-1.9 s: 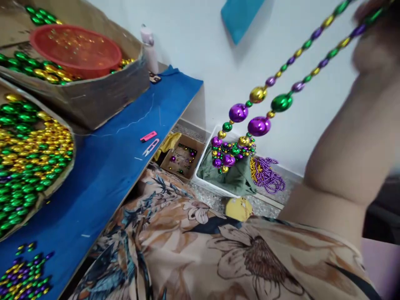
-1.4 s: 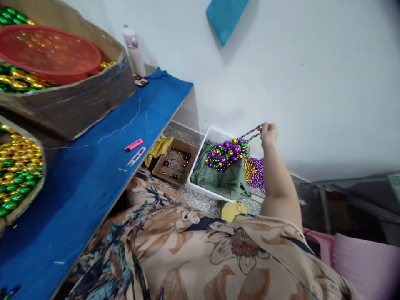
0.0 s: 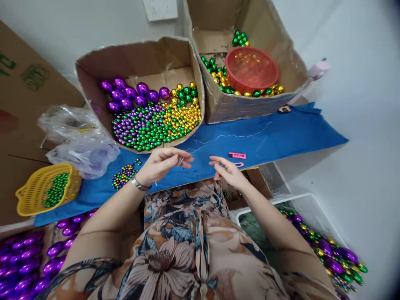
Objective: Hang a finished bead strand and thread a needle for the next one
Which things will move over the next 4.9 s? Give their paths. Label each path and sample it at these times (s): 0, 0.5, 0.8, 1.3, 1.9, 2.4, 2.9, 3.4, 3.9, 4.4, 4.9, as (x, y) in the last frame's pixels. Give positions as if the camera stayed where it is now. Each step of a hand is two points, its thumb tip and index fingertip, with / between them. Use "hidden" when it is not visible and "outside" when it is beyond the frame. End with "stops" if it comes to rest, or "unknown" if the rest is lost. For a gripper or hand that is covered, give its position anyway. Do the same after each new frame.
long white thread: (225, 136) (225, 136) (206, 143) (202, 146) (204, 145) (220, 138) (224, 139) (214, 135) (215, 144) (209, 143) (209, 143)
thin metal needle: (180, 161) (170, 159) (171, 163) hidden hidden hidden hidden hidden hidden hidden hidden
left hand: (177, 159)/(189, 156) (167, 158)/(178, 153) (169, 162)/(179, 157) (163, 164)/(168, 161) (161, 171)/(161, 159) (197, 147)/(198, 140) (206, 143)/(207, 136) (175, 147)/(175, 145) (173, 165)/(176, 161) (191, 166)/(191, 161) (192, 171)/(194, 162)
right hand: (214, 166)/(210, 158) (190, 166)/(196, 162) (201, 150)/(196, 154) (220, 167)/(222, 167) (221, 146)/(221, 143) (205, 143)/(206, 142) (209, 144)/(210, 143) (246, 127)/(247, 129) (259, 140)/(256, 138) (259, 155)/(258, 156) (201, 162)/(201, 161)

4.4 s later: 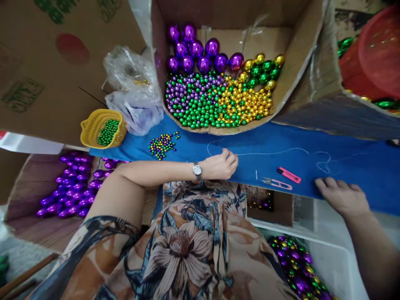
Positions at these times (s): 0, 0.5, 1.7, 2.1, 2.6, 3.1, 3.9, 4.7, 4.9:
long white thread: (275, 152) (275, 152) (255, 147) (254, 146) (254, 145) (252, 145) stops
left hand: (234, 167)/(235, 160) (241, 179)/(246, 167) (200, 160)/(202, 158) (202, 161)/(203, 159) (201, 161)/(202, 160) (202, 162)/(202, 160) (203, 163)/(203, 161) (202, 164)/(203, 153) (202, 164)/(204, 153)
right hand: (324, 188)/(319, 186) (255, 173)/(256, 172) (209, 154)/(206, 149) (207, 155)/(205, 150) (207, 155)/(204, 150) (207, 155)/(205, 150) (207, 155)/(206, 151) (205, 157)/(202, 151) (210, 153)/(205, 142)

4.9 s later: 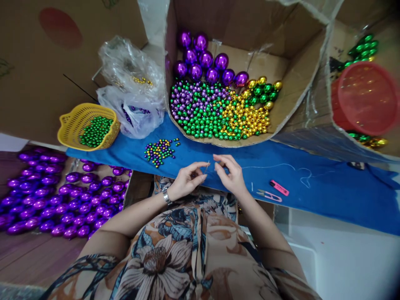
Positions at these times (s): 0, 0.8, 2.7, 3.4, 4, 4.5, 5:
long white thread: (266, 167) (246, 153) (250, 176) stops
thin metal needle: (208, 165) (198, 156) (182, 156) stops
left hand: (206, 177)/(208, 165) (193, 165)/(199, 155) (237, 178)/(246, 162) (219, 204)/(219, 190) (212, 177)/(212, 164) (217, 179)/(214, 174) (219, 176)/(216, 174)
right hand: (216, 166)/(213, 155) (289, 149)/(290, 150) (245, 171)/(242, 155) (290, 181)/(282, 160) unknown

